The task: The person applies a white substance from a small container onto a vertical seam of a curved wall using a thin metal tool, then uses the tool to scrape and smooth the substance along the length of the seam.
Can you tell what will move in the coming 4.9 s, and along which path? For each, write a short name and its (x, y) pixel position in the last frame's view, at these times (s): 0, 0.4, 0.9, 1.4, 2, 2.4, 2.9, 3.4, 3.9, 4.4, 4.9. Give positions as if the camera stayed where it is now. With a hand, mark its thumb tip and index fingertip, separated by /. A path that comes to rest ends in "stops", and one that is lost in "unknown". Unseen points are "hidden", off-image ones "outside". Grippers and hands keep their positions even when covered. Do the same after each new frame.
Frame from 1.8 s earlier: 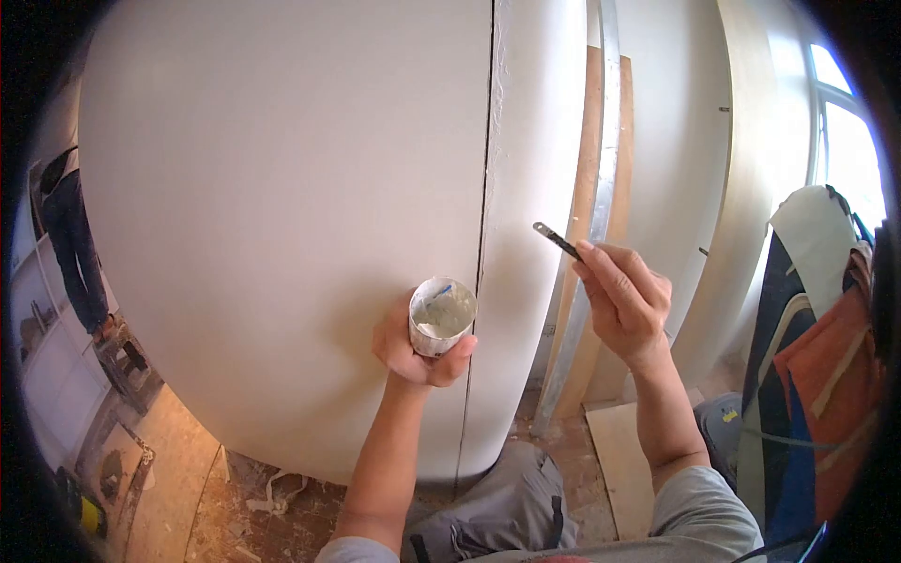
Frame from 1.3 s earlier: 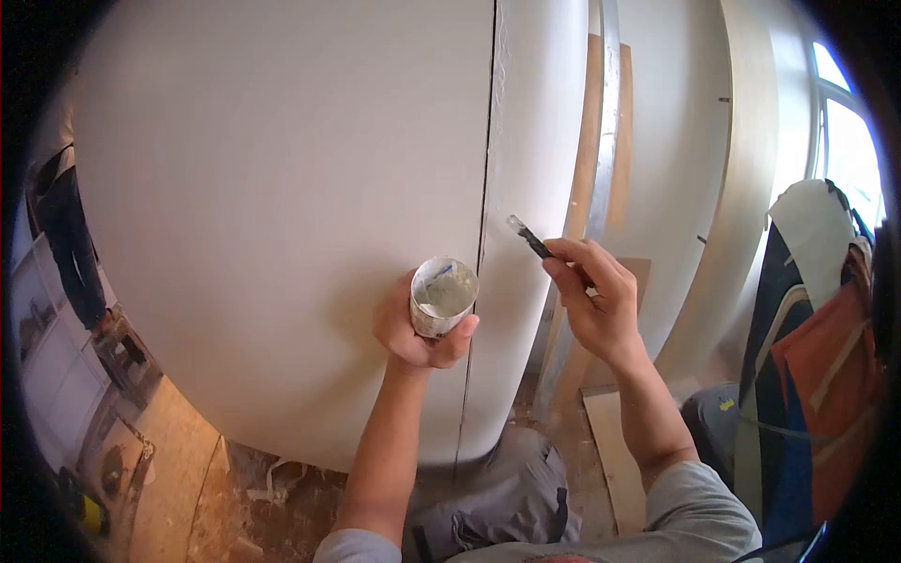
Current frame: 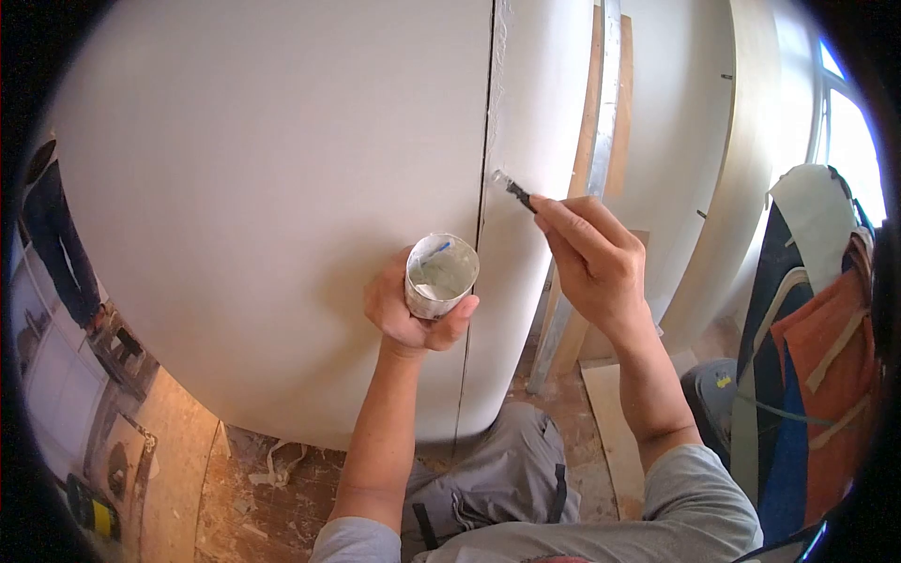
small white paper cup of putty: (441, 274) (440, 276) (438, 276) (438, 280) (428, 279) (420, 279) (408, 277) (411, 276) (419, 278) (432, 295) (451, 337)
thin metal hacksaw blade: (524, 198) (514, 200) (547, 162) (566, 241) (582, 247) (589, 266) (583, 266) (580, 254) (604, 185) (633, 155) (646, 155)
left hand: (475, 291)/(426, 246) (472, 293)/(426, 246) (469, 295)/(425, 249) (470, 294)/(424, 248) (459, 294)/(422, 249) (456, 294)/(415, 252) (445, 291)/(403, 251) (443, 292)/(404, 249) (451, 297)/(417, 255) (456, 304)/(437, 281) (465, 341)/(433, 313)
right hand: (551, 218)/(538, 197) (543, 215)/(528, 197) (570, 186)/(562, 163) (568, 258)/(569, 225) (587, 283)/(595, 247) (592, 284)/(587, 266) (582, 278)/(577, 268) (586, 270)/(568, 250) (598, 194)/(588, 191) (622, 164)/(608, 162) (633, 164)/(620, 165)

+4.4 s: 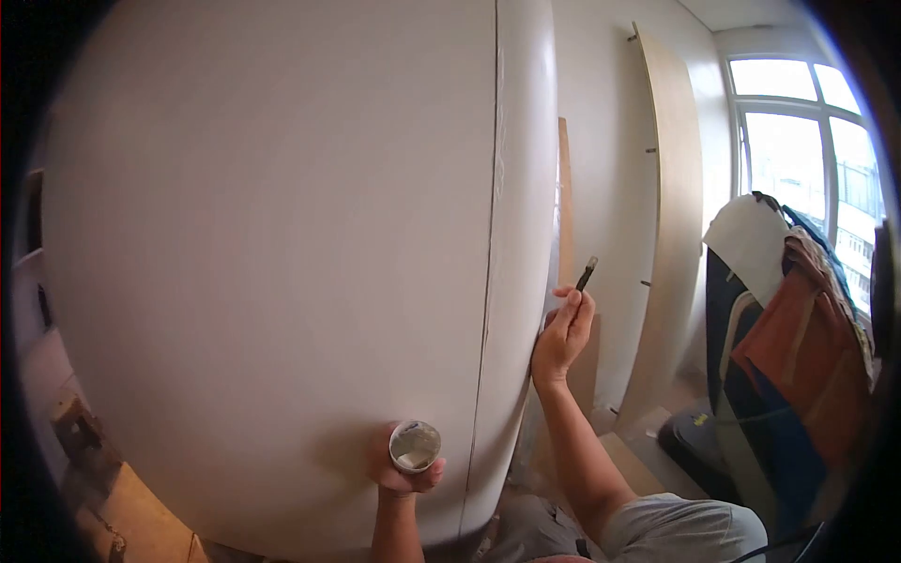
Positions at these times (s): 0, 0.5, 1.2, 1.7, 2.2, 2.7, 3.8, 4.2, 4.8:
small white paper cup of putty: (414, 446) (434, 474) (405, 484) (388, 489) (361, 504) (423, 509) (425, 502) (421, 504) (409, 503)
thin metal hacksaw blade: (584, 279) (596, 275) (589, 281) (575, 347) (588, 385) (585, 387) hidden hidden hidden
left hand: (439, 453)/(415, 432) (448, 476)/(412, 453) (431, 487)/(381, 454) (413, 495)/(365, 461) (377, 513)/(336, 481) (437, 509)/(395, 494) (442, 499)/(395, 485) (436, 504)/(394, 487) (423, 515)/(392, 482)
right hand: (575, 291)/(561, 289) (585, 286)/(572, 288) (579, 297)/(568, 291) (571, 360)/(567, 354) (584, 394)/(578, 391) (581, 396)/(575, 393) (556, 401)/(547, 405) (558, 397)/(550, 400) (543, 396)/(537, 397)

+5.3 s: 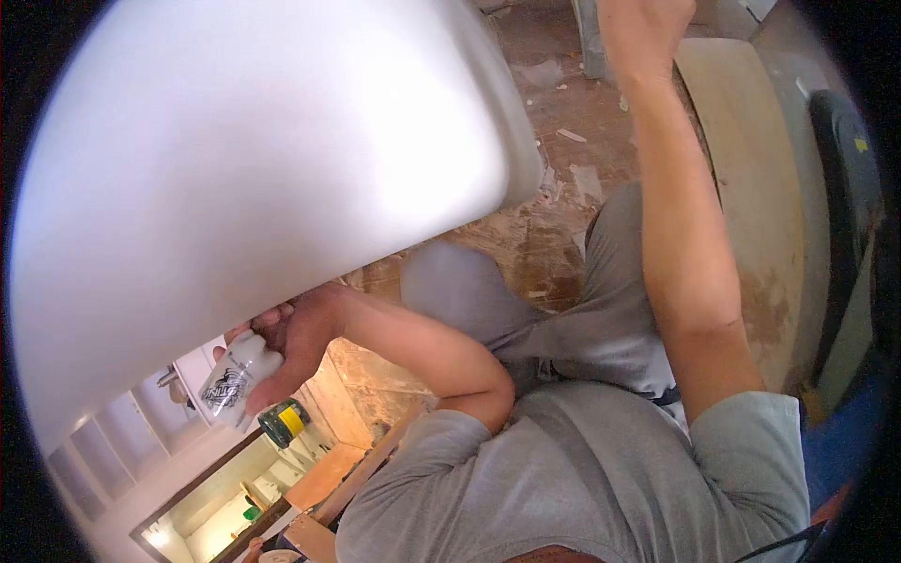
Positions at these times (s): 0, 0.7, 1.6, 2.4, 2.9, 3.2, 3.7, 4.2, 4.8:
small white paper cup of putty: (239, 377) (244, 372) (242, 367) (251, 350) (249, 351) (249, 354) (261, 335) (270, 333) (294, 289)
left hand: (241, 409)/(215, 338) (247, 404)/(216, 346) (257, 410)/(223, 318) (258, 379)/(237, 313) (260, 379)/(235, 314) (260, 381)/(235, 315) (273, 361)/(250, 311) (279, 343)/(255, 302) (302, 297)/(280, 270)
right hand: outside outside outside/(451, 2) (466, 5)/(469, 1) (472, 9)/(478, 4) (494, 42)/(520, 20) (560, 58)/(551, 39) (565, 50)/(547, 46) (538, 57)/(553, 63)

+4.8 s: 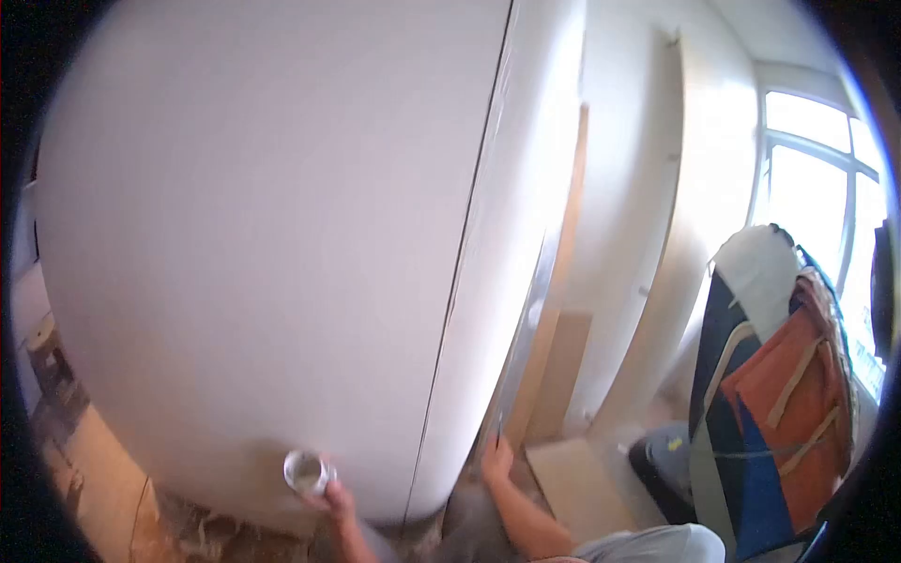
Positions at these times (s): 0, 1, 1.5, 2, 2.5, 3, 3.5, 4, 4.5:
small white paper cup of putty: (307, 474) (320, 460) (323, 459) (321, 470) (306, 469) (389, 479) (400, 501) (405, 500) (411, 491)
thin metal hacksaw blade: (498, 432) hidden hidden hidden (502, 423) (562, 402) (483, 466) (568, 454) (545, 463)
left hand: (326, 479)/(294, 456) (339, 466)/(311, 444) (332, 462)/(314, 439) (326, 475)/(323, 451) (325, 477)/(314, 453) (406, 482)/(359, 447) (413, 500)/(388, 471) (423, 502)/(396, 472) (426, 495)/(401, 466)
right hand: (493, 429)/(492, 436) (488, 431)/(491, 436) (489, 436)/(494, 434) (486, 435)/(490, 435) (492, 434)/(496, 430) (560, 416)/(560, 410) (521, 469)/(505, 452) (496, 499)/(476, 475) (482, 498)/(469, 475)

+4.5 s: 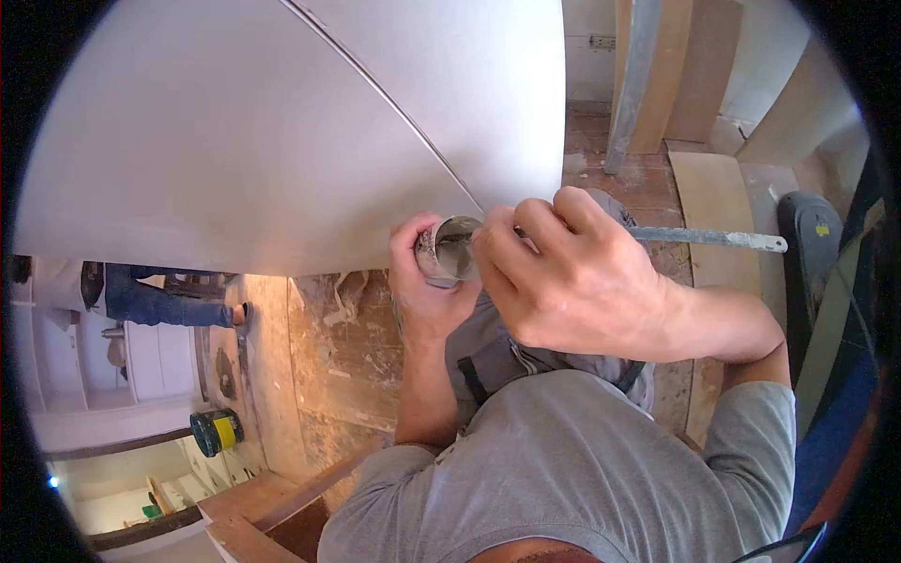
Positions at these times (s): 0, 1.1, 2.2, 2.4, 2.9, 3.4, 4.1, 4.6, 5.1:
small white paper cup of putty: (450, 249) (454, 260) (436, 228) (441, 212) (422, 224) (414, 225) (388, 221) (401, 224) (405, 224)
thin metal hacksaw blade: (662, 235) (667, 246) (511, 207) (500, 196) (480, 203) (485, 208) outside (450, 113) (433, 101)
left hand: (481, 248)/(428, 215) (477, 260)/(427, 227) (470, 230)/(406, 196) (478, 215)/(412, 180) (444, 229)/(384, 191) (437, 228)/(372, 196) (426, 206)/(366, 188) (438, 215)/(383, 197) (442, 216)/(386, 193)
right hand: (541, 278)/(519, 237) (536, 290)/(536, 264) (534, 235)/(524, 214) (518, 215)/(504, 188) (526, 222)/(485, 183) (518, 221)/(490, 208) outside (472, 145)/(480, 122) (445, 125)/(461, 119)

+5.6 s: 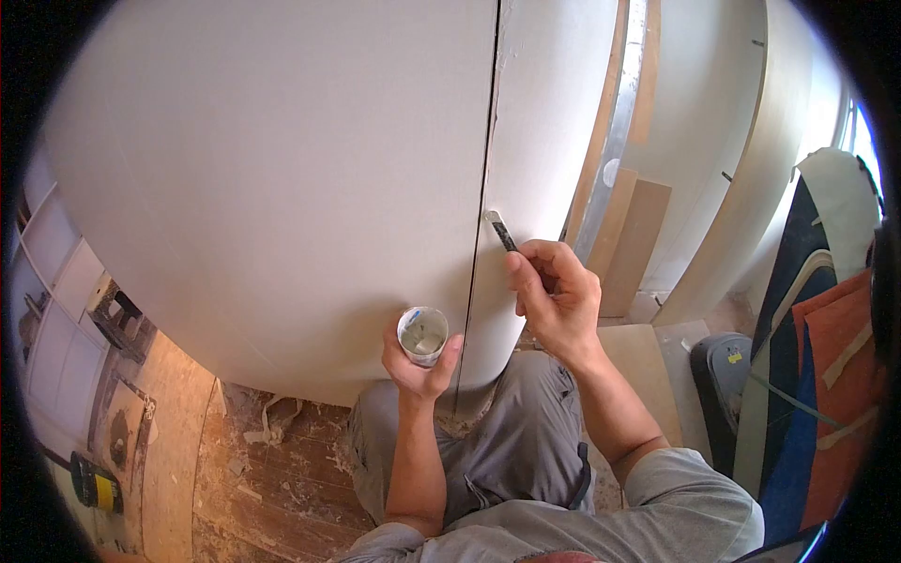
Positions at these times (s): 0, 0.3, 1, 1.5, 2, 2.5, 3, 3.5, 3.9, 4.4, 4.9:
thin metal hacksaw blade: (507, 239) (504, 244) (510, 235) (510, 234) (507, 237) (512, 239) (522, 235) (519, 228) (526, 203) (518, 229) (513, 220)
right hand: (512, 257)/(518, 255) (511, 262)/(519, 258) (517, 255)/(525, 248) (519, 251)/(528, 243) (518, 253)/(526, 244) (534, 251)/(536, 238) (540, 246)/(545, 231) (543, 238)/(543, 226) (555, 215)/(554, 202) (532, 247)/(534, 234) (526, 237)/(530, 226)

